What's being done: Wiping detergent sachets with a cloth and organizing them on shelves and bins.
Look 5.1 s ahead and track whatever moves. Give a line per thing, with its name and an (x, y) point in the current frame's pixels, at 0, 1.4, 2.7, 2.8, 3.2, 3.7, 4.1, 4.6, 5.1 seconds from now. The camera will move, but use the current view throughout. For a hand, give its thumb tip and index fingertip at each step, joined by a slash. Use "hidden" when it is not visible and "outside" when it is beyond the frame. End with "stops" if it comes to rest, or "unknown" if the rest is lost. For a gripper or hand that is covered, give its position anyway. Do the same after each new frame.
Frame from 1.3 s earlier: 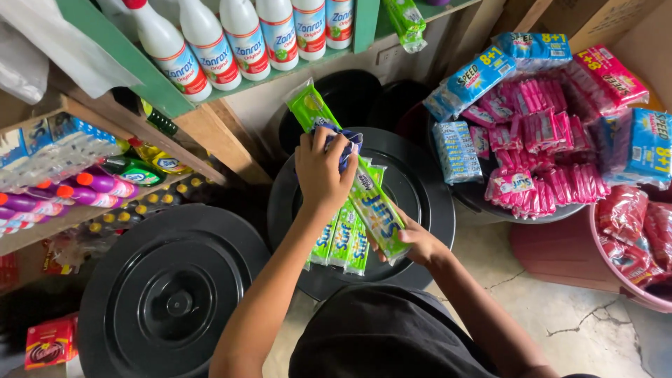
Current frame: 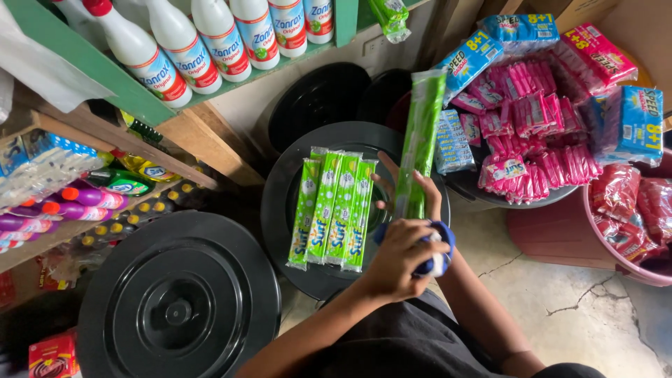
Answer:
blue cloth: (436, 250) (375, 151) (322, 191) (330, 207) (301, 185) (103, 119) outside outside outside
long green Surf pack: (420, 158) (378, 197) (350, 201) (348, 192) (320, 188) outside outside outside outside
left hand: (433, 266)/(452, 247) (385, 168)/(381, 157) (345, 177)/(317, 171) (358, 197)/(342, 195) (332, 189)/(297, 167) (170, 127)/(73, 94) outside outside outside
right hand: (419, 173)/(404, 153) (393, 242)/(375, 216) (353, 210)/(359, 187) (358, 203)/(365, 180) (326, 207)/(332, 165) outside outside outside outside

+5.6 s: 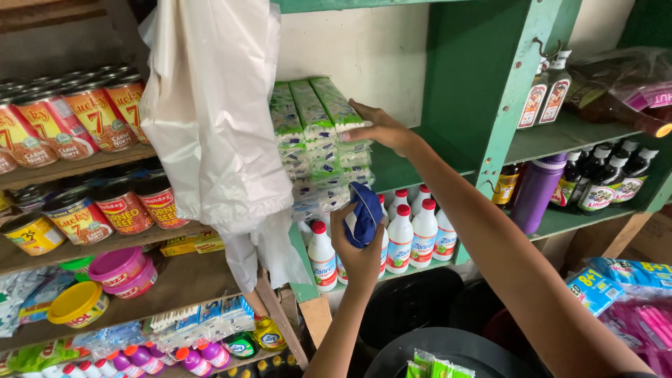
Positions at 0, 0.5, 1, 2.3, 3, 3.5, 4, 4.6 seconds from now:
blue cloth: (363, 215) (365, 266) outside outside outside outside outside outside
long green Surf pack: (462, 373) (462, 373) (462, 373) (462, 373) outside outside outside outside
left hand: (386, 217)/(360, 206) (385, 271)/(361, 258) outside outside outside outside outside outside
right hand: (340, 138)/(350, 104) (413, 177)/(407, 157) outside outside outside outside outside outside

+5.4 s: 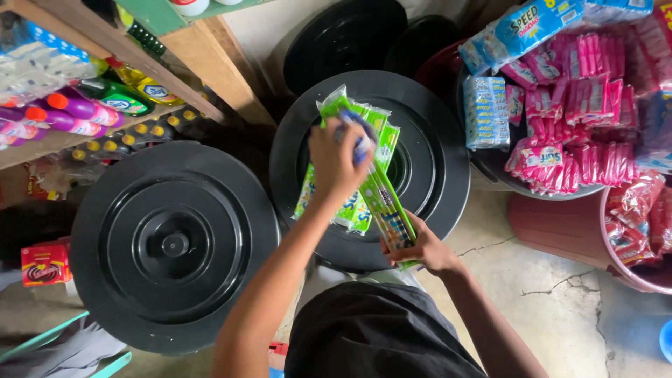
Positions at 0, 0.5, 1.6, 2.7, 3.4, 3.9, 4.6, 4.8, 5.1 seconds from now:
blue cloth: (357, 136) (304, 117) (312, 154) (324, 205) (335, 91) (381, 192) (350, 17) outside outside
long green Surf pack: (373, 184) (340, 198) (315, 205) (423, 70) (356, 100) (406, 82) (362, 132) (302, 119) (209, 66)
left hand: (371, 150)/(362, 138) (322, 132)/(312, 115) (281, 165)/(307, 130) (340, 187)/(333, 178) (364, 113)/(356, 90) (391, 220)/(396, 202) (393, 43)/(371, 5) outside outside
right hand: (384, 258)/(382, 224) (354, 274)/(349, 235) (346, 254)/(320, 264) (410, 78)/(438, 52) (394, 101)/(364, 76) (438, 97)/(424, 63) (390, 120)/(366, 73) (289, 138)/(300, 52) (150, 55)/outside

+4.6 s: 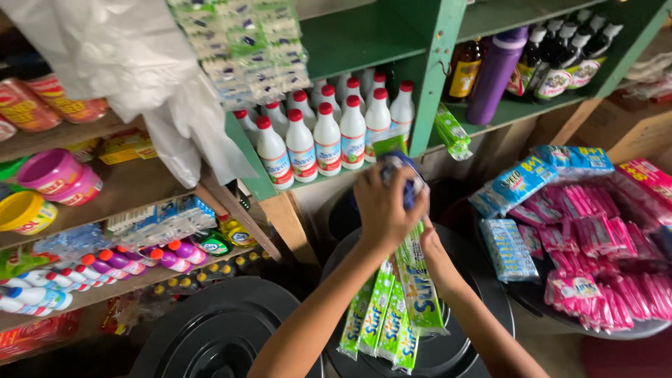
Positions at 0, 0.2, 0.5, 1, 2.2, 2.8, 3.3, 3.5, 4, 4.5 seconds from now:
blue cloth: (402, 178) (329, 137) (256, 129) (256, 180) (202, 96) (243, 138) (258, 151) (256, 169) (305, 263) (353, 329)
long green Surf pack: (412, 242) (371, 234) (324, 204) (262, 73) (157, 13) outside outside outside hidden hidden
long green Surf pack: (395, 320) (395, 320) (395, 320) (395, 320) (395, 320) (395, 320) (395, 320) (395, 320) (395, 320) (409, 294)
left hand: (427, 189)/(413, 173) (346, 125)/(330, 125) (279, 117)/(277, 113) (268, 171)/(250, 162) (230, 77)/(175, 71) (260, 136)/(231, 118) (271, 149)/(247, 132) (263, 165)/(245, 149) (288, 255)/(293, 254) (350, 322)/(338, 308)
right hand: (431, 231)/(410, 207) (364, 245)/(369, 196) (314, 198)/(325, 164) (259, 34)/(255, 45) (213, 63)/(186, 30) (208, 23)/(205, 8) (210, 8)/outside (224, 13)/outside (393, 222)/(396, 211) (394, 346)/(410, 351)

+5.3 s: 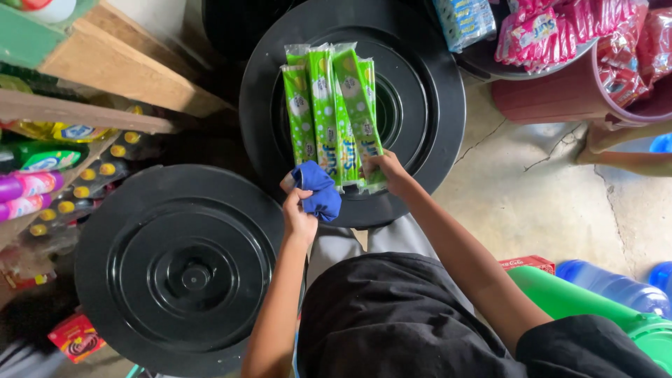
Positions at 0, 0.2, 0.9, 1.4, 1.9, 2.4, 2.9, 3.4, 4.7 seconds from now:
blue cloth: (316, 190) (343, 166) (472, 158) (479, 129) (515, 132) (542, 117) (513, 96) (461, 44) (479, 141)
long green Surf pack: (357, 118) (372, 120) (435, 94) (443, 71) (491, 82) (532, 89) (569, 128) (664, 202) (670, 126)
left hand: (311, 191)/(306, 183) (340, 168)/(330, 149) (478, 171)/(475, 153) (485, 148)/(481, 134) (509, 166)/(530, 145) (540, 157)/(545, 134) (529, 121)/(538, 102) (468, 49)/(477, 25) (538, 156)/(511, 119)
right hand: (366, 165)/(364, 159) (381, 161)/(380, 129) (438, 186)/(439, 141) (443, 180)/(443, 128) (463, 197)/(463, 147) (475, 201)/(482, 140) (510, 219)/(517, 142) (576, 268)/(548, 193) (542, 52)/(526, 52)

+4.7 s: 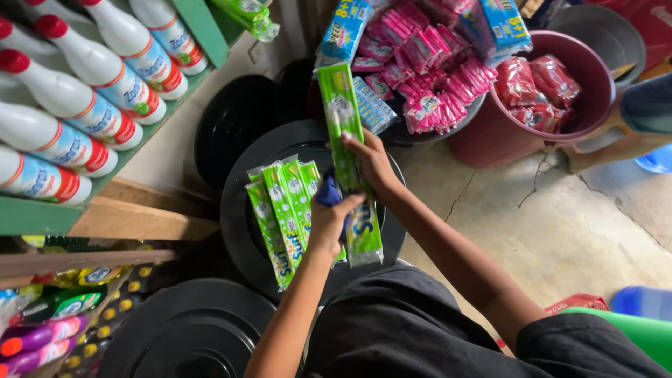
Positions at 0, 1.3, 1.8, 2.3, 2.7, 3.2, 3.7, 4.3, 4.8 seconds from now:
blue cloth: (330, 195) (162, 192) (16, 200) (81, 212) (83, 221) outside outside outside outside
long green Surf pack: (349, 163) (180, 186) (136, 188) (108, 179) (26, 116) outside outside outside outside
left hand: (368, 194)/(350, 176) (198, 190)/(161, 180) (65, 189)/outside (134, 203)/(46, 194) (121, 204)/(43, 200) outside outside outside outside
right hand: (341, 136)/(340, 137) (188, 154)/(181, 168) (126, 163)/(108, 128) (87, 159)/(81, 123) outside outside outside outside outside

